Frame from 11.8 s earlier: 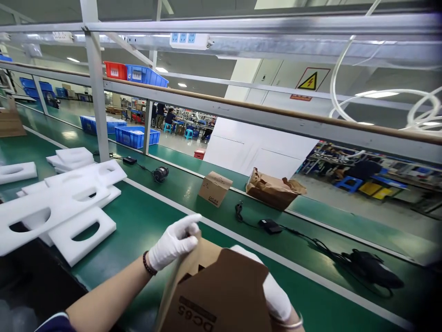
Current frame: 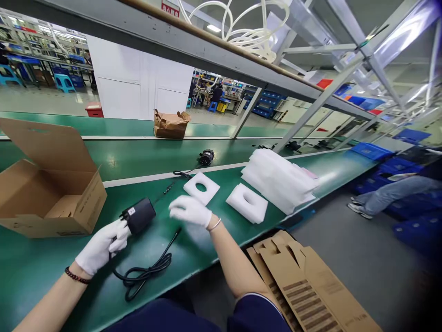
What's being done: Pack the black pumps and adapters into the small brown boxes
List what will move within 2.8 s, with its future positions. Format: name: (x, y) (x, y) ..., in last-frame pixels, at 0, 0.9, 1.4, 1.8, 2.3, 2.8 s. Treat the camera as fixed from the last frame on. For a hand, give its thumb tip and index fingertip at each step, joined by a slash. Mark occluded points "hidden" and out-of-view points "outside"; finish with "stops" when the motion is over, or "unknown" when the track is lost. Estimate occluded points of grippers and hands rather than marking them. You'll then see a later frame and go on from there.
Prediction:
black power adapter with cord: (139, 216) (160, 251) stops
black pump: (206, 158) (195, 148) (131, 193) (77, 262) hidden outside
white foam insert with round hole: (202, 188) (202, 188) (202, 188) (208, 193) (113, 212) (74, 248)
right hand: (179, 201)/(182, 195) (192, 153)/(201, 150) (141, 193)/(138, 177) (211, 207)/(209, 203) (111, 238)/(111, 230) (66, 268)/(75, 265)

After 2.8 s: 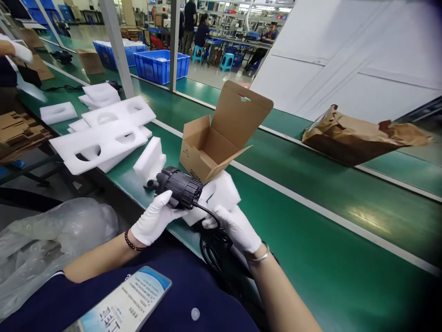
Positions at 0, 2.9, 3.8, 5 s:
black pump: (180, 187) (170, 194) (191, 217) (190, 198)
white foam insert with round hole: (218, 196) (190, 202) (204, 203) (205, 208)
thick white foam insert with cutout: (149, 161) (167, 196) (165, 185) (157, 201)
left hand: (170, 191)/(180, 182) (172, 195)/(172, 185) (206, 224)/(202, 199) (202, 181)/(208, 178)
right hand: (211, 205)/(203, 203) (188, 171)/(189, 170) (283, 212)/(257, 216) (203, 223)/(213, 223)

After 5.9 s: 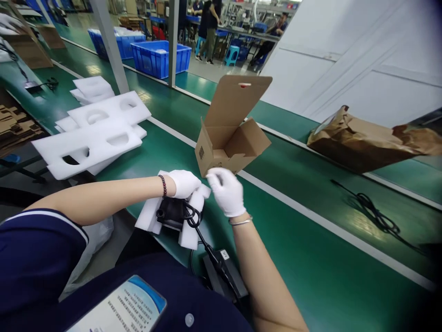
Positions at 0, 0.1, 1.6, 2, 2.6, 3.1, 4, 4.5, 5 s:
small brown cardboard box: (230, 138) (229, 139) (202, 162) stops
black power adapter with cord: (224, 274) (224, 274) (224, 274) (224, 274) (224, 274) (216, 231) (252, 124) (207, 152) (205, 164)
black pump: (173, 212) (175, 210) (178, 216) (190, 190) (207, 153) (201, 157) hidden hidden hidden
white foam insert with round hole: (193, 219) (193, 221) (188, 228) (195, 211) (207, 183) (216, 162) stops
thick white foam insert with cutout: (151, 210) (153, 210) (152, 212) (166, 180) (182, 139) (183, 153) stops
left hand: (192, 195)/(193, 195) (191, 195)/(193, 196) (165, 225)/(168, 198) unknown
right hand: (214, 174)/(212, 173) (225, 161)/(226, 152) unknown

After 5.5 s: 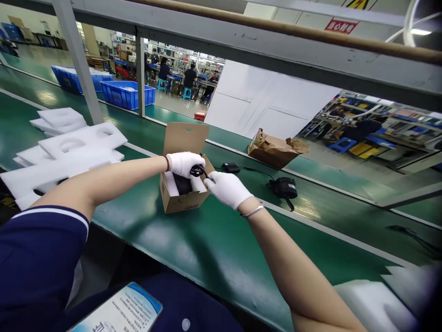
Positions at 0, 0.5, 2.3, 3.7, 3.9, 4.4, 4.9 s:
right hand: (205, 181)/(208, 188) (186, 190)/(195, 190) (195, 162)/(191, 158) (194, 192)/(198, 183) (193, 191)/(196, 185) (190, 195)/(188, 192) (190, 192)/(188, 188)

